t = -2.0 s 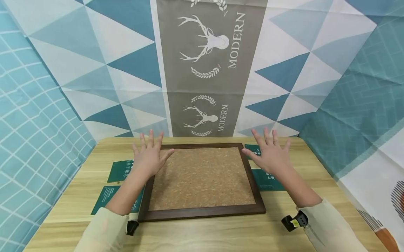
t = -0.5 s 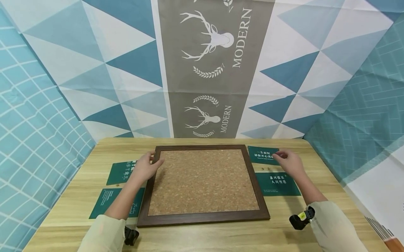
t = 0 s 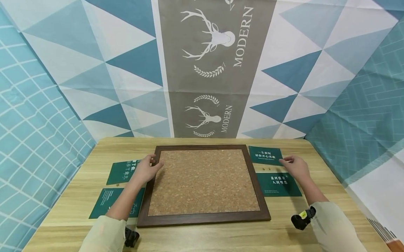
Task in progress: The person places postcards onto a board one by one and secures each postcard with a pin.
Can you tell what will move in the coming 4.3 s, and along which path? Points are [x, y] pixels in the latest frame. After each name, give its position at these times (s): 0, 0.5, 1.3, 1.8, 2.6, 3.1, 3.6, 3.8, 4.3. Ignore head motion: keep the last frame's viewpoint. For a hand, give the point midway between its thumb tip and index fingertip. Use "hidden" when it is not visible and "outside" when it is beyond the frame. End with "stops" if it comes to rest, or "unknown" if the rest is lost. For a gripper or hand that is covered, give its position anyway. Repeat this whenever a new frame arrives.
green postcard with white Chinese text: [266, 156] [266, 156] [266, 154] [265, 154] [267, 152] [269, 154] [268, 151] [265, 151] [255, 150]
left hand: [154, 159] [152, 163] [150, 167] stops
right hand: [281, 161] [283, 163] [279, 168] [277, 169] [280, 159] [286, 157] [286, 153] [280, 152] [272, 151]

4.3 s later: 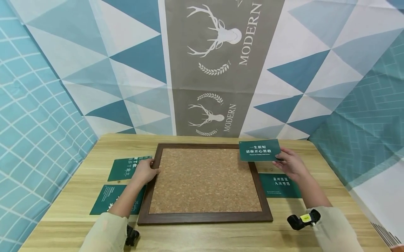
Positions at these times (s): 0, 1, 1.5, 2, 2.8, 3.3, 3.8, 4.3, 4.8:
green postcard with white Chinese text: [260, 150] [241, 151] [232, 151] [226, 152] [217, 153] [212, 155] [206, 155] [201, 156] [196, 156]
right hand: [276, 152] [255, 152] [247, 152] [241, 153] [231, 154] [225, 156] [219, 156] [213, 158] [207, 159]

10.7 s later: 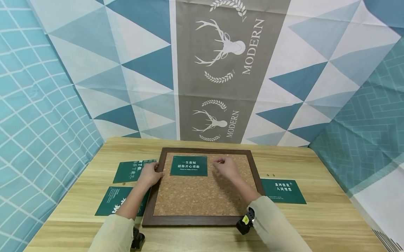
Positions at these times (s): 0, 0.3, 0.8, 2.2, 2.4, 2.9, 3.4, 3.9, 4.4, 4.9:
right hand: [210, 164] [213, 163] [216, 163] [226, 163] [228, 163] [233, 162] [238, 160] [243, 160] [249, 160] [255, 161]

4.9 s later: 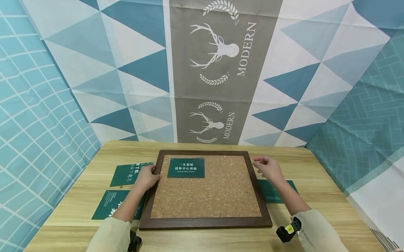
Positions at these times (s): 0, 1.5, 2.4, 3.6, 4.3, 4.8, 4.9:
right hand: [252, 162] [273, 174] [272, 177] [270, 178] [271, 178] [271, 174] [270, 174]

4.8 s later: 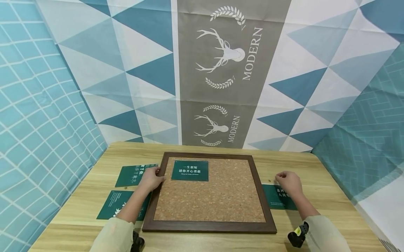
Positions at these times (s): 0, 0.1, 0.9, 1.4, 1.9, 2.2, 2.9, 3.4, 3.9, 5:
small brass pushpin: [276, 178] [275, 176] [270, 172] [265, 170] [261, 169] [259, 169] [251, 167] [246, 167] [240, 167] [229, 169]
left hand: [157, 174] [157, 174] [157, 170] [164, 168] [170, 167] [172, 167] [175, 169] [178, 170] [180, 172] [184, 176]
right hand: [276, 178] [275, 178] [269, 173] [264, 172] [260, 170] [257, 170] [249, 168] [244, 168] [237, 168] [226, 170]

